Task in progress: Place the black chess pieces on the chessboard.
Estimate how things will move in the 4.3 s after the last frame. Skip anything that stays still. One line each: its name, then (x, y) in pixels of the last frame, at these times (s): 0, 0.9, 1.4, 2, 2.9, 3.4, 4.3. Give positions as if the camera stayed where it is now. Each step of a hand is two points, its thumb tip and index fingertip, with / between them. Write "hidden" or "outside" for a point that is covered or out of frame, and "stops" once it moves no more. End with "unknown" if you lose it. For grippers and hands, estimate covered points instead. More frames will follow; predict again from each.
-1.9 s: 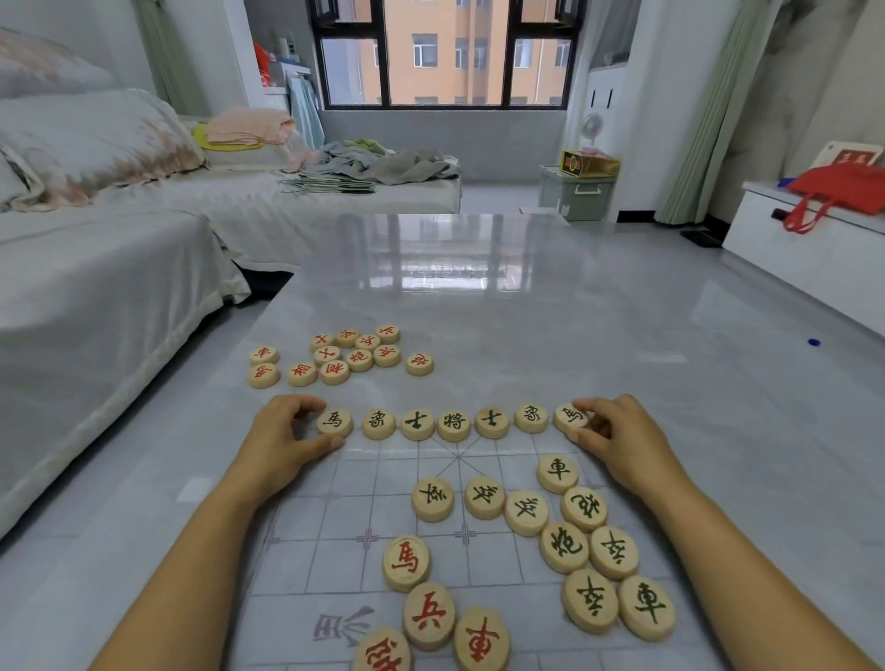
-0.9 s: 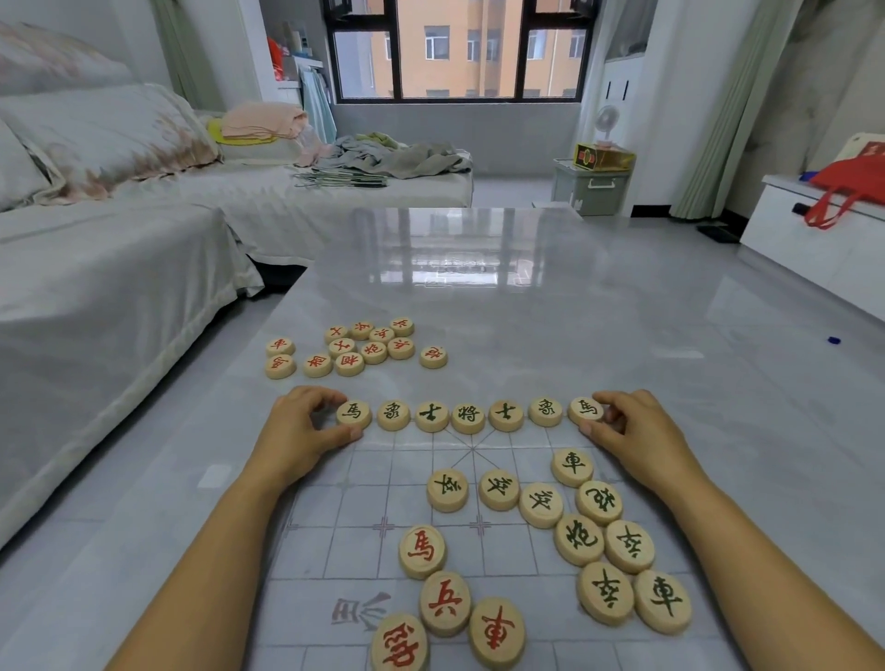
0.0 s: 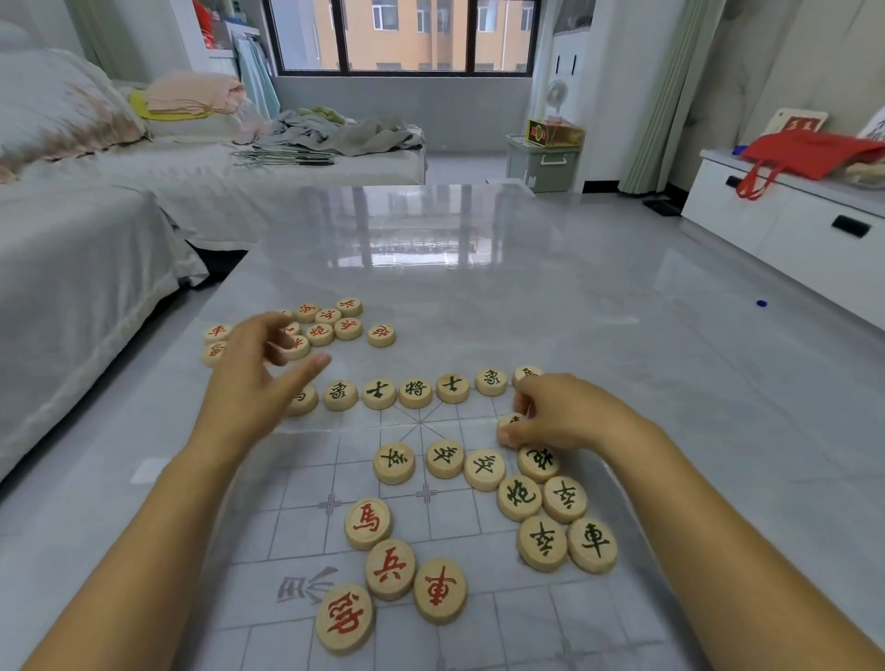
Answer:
black chariot chess piece: (512, 429) (565, 376) (568, 375) (567, 377) hidden hidden (565, 380)
black chariot chess piece: (592, 544) (587, 519) (258, 397) stops
black soldier chess piece: (394, 462) (394, 462) (394, 462) (394, 462) (395, 464) (381, 470) (405, 619)
left hand: (326, 349)/(299, 312) (575, 512)/(574, 528) (271, 395)/(270, 379) (262, 405)/(253, 376) (415, 460)/(434, 414) (376, 478)/(394, 442) (485, 540)/(505, 479)
right hand: (497, 433)/(519, 415) (554, 374)/(571, 362) (555, 377)/(570, 367) (556, 387)/(565, 368) (519, 436)/(518, 408) (510, 415)/(509, 422) (568, 516)/(558, 476)

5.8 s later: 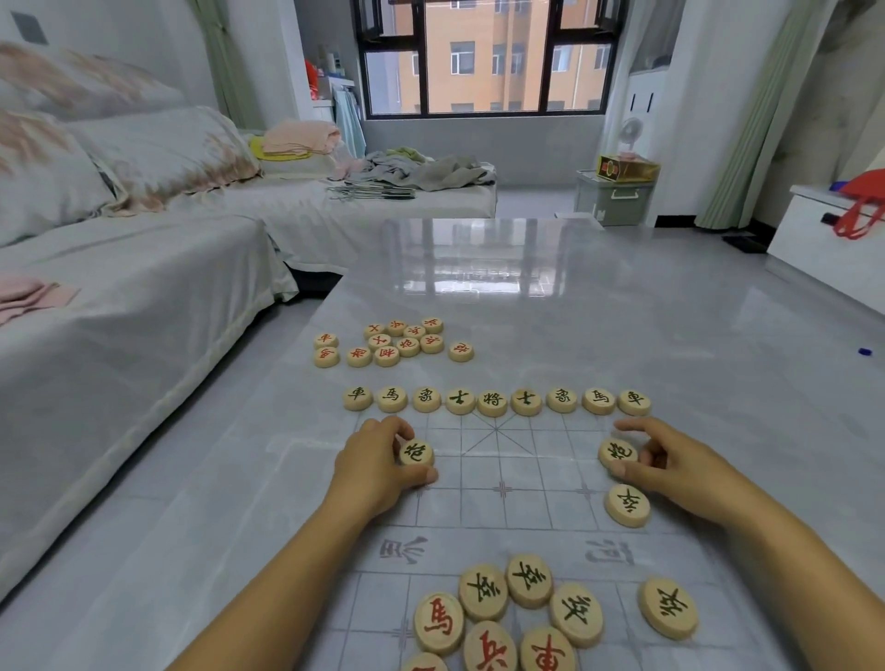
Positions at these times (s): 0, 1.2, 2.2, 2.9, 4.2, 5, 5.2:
black soldier chess piece: (575, 613) (575, 613) (575, 613) (575, 613) (585, 618) (579, 615) (591, 559)
black soldier chess piece: (628, 504) (628, 504) (628, 504) (627, 510) (672, 488) stops
left hand: (438, 466)/(415, 429) (423, 448)/(412, 418) (402, 437)/(387, 400) (501, 580)/(523, 532) (619, 637)/(606, 561) (610, 658)/(610, 573) (616, 561)/(604, 511)
right hand: (606, 465)/(608, 430) (606, 464)/(610, 439) (638, 435)/(639, 399) (629, 523)/(594, 489) (666, 505)/(662, 470) (660, 512)/(666, 472) (659, 503)/(665, 466)

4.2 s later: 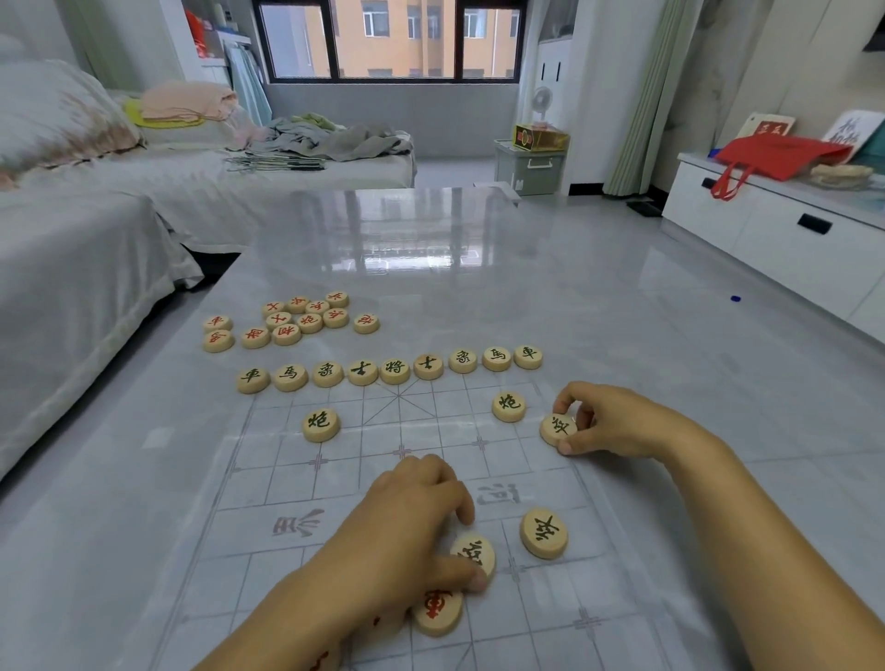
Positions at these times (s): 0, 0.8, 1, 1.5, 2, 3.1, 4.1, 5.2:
black soldier chess piece: (427, 524) (427, 524) (427, 524) (427, 524) (427, 524) (339, 467) (303, 461) (312, 458)
black soldier chess piece: (472, 556) (470, 554) (479, 502) (480, 433) (485, 435) (474, 434) stops
black soldier chess piece: (543, 533) (543, 533) (543, 533) (543, 533) (543, 533) (478, 512) (401, 448) (397, 445)
left hand: (499, 567)/(492, 502) (495, 586)/(499, 512) (501, 501)/(493, 458) (500, 449)/(485, 407) (498, 449)/(491, 407) (358, 492)/(339, 447) (313, 479)/(299, 448) (317, 473)/(312, 441)
right hand: (552, 445)/(550, 414) (547, 452)/(554, 416) (547, 444)/(553, 411) (548, 442)/(548, 412) (549, 442)/(547, 411) (447, 529)/(438, 478) (385, 454)/(391, 415) (382, 453)/(393, 420)

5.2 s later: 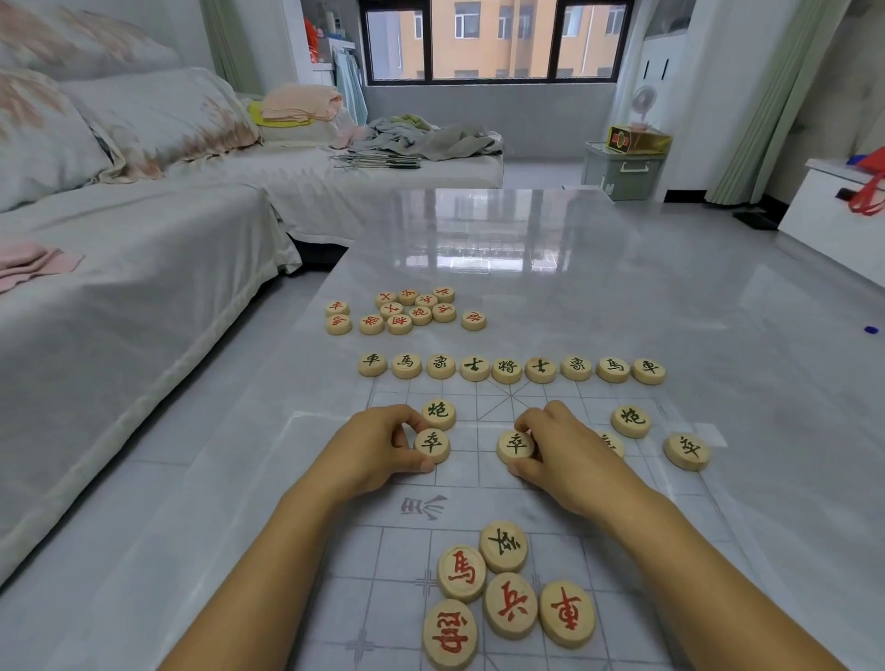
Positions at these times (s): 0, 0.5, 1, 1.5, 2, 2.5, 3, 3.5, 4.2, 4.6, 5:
black soldier chess piece: (503, 545) (518, 549) (448, 450) (353, 440) stops
red horse chess piece: (462, 571) (462, 571) (462, 571) (462, 571) (462, 571) (462, 571) (462, 571) (462, 571) (462, 571) (409, 568) (413, 569)
left hand: (437, 461)/(433, 430) (538, 582)/(548, 529) (458, 464)/(468, 427) (361, 461)/(362, 424) (360, 458)/(358, 427) (355, 462)/(361, 429) (359, 456)/(363, 425) (360, 458)/(358, 420) outside/(605, 585) (483, 622)/(524, 579) (367, 374)/(371, 339)
right hand: (504, 451)/(511, 419) (512, 432)/(515, 386) (535, 420)/(539, 377) (569, 414)/(572, 379) (719, 477)/(701, 419) (708, 476)/(683, 434) (693, 471)/(682, 436) (702, 480)/(682, 419) (690, 420)/(688, 375) (713, 428)/(693, 384) (738, 400)/(713, 408)

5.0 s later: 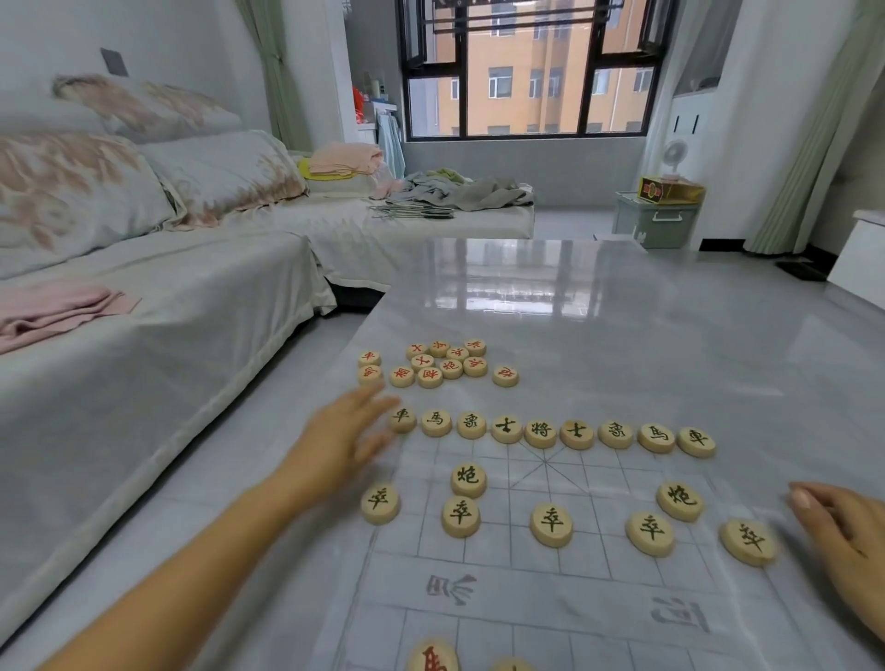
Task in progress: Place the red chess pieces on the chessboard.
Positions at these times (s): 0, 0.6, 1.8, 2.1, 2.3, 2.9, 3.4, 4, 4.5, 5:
red horse chess piece: (433, 659) (433, 659) (433, 659) (433, 659) (457, 652) (489, 659) stops
red chariot chess piece: outside outside outside outside outside outside outside (624, 614) stops
red chariot chess piece: (369, 360) hidden hidden hidden hidden (314, 649) (346, 658) (385, 653) stops
red horse chess piece: (369, 375) hidden hidden hidden (259, 644) outside outside outside outside outside
red elephant chess piece: (401, 375) hidden hidden hidden outside outside outside outside outside outside
red elephant chess piece: (429, 376) hidden hidden hidden outside outside outside (540, 663) stops
red advisor chess piece: (418, 351) hidden hidden hidden (344, 588) (376, 597) stops
red advisor chess piece: (422, 362) hidden hidden hidden (369, 629) (439, 637) stops

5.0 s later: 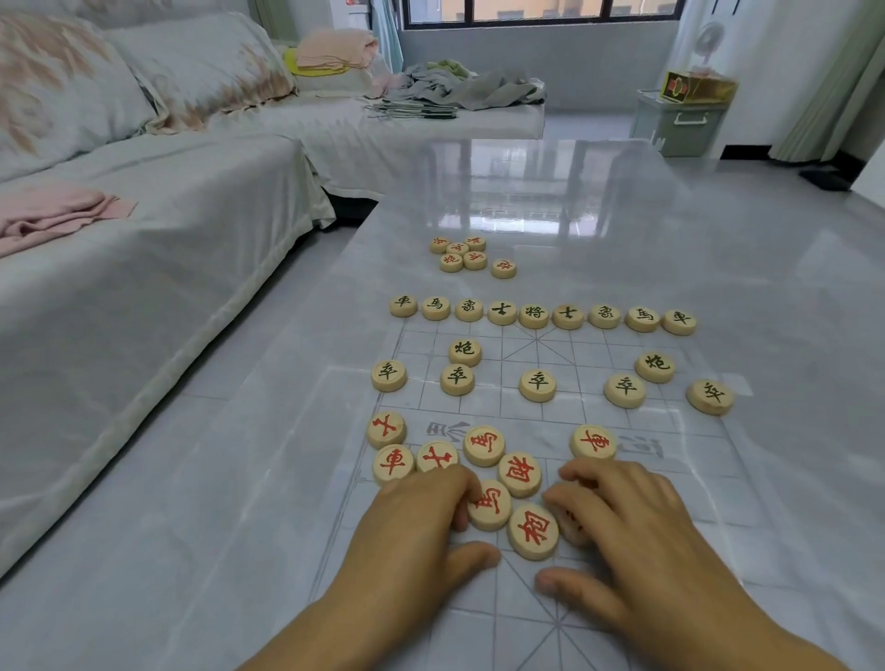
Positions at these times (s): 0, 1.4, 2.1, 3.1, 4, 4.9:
red general chess piece: (570, 524) (584, 511) outside outside stops
red advisor chess piece: (386, 429) (400, 428) (399, 430) (399, 430) (399, 430) outside
red advisor chess piece: (437, 459) (437, 459) (437, 459) (437, 459) (437, 459) outside
left hand: (509, 537)/(490, 491) (432, 434)/(430, 419) (512, 509)/(529, 452) (352, 395)/(363, 374) (372, 429)/(386, 404) outside/(500, 602)
right hand: (535, 580)/(543, 504) (598, 543)/(568, 478) outside/(530, 614) (627, 496)/(627, 449) (433, 471)/(444, 415) outside/(607, 629)

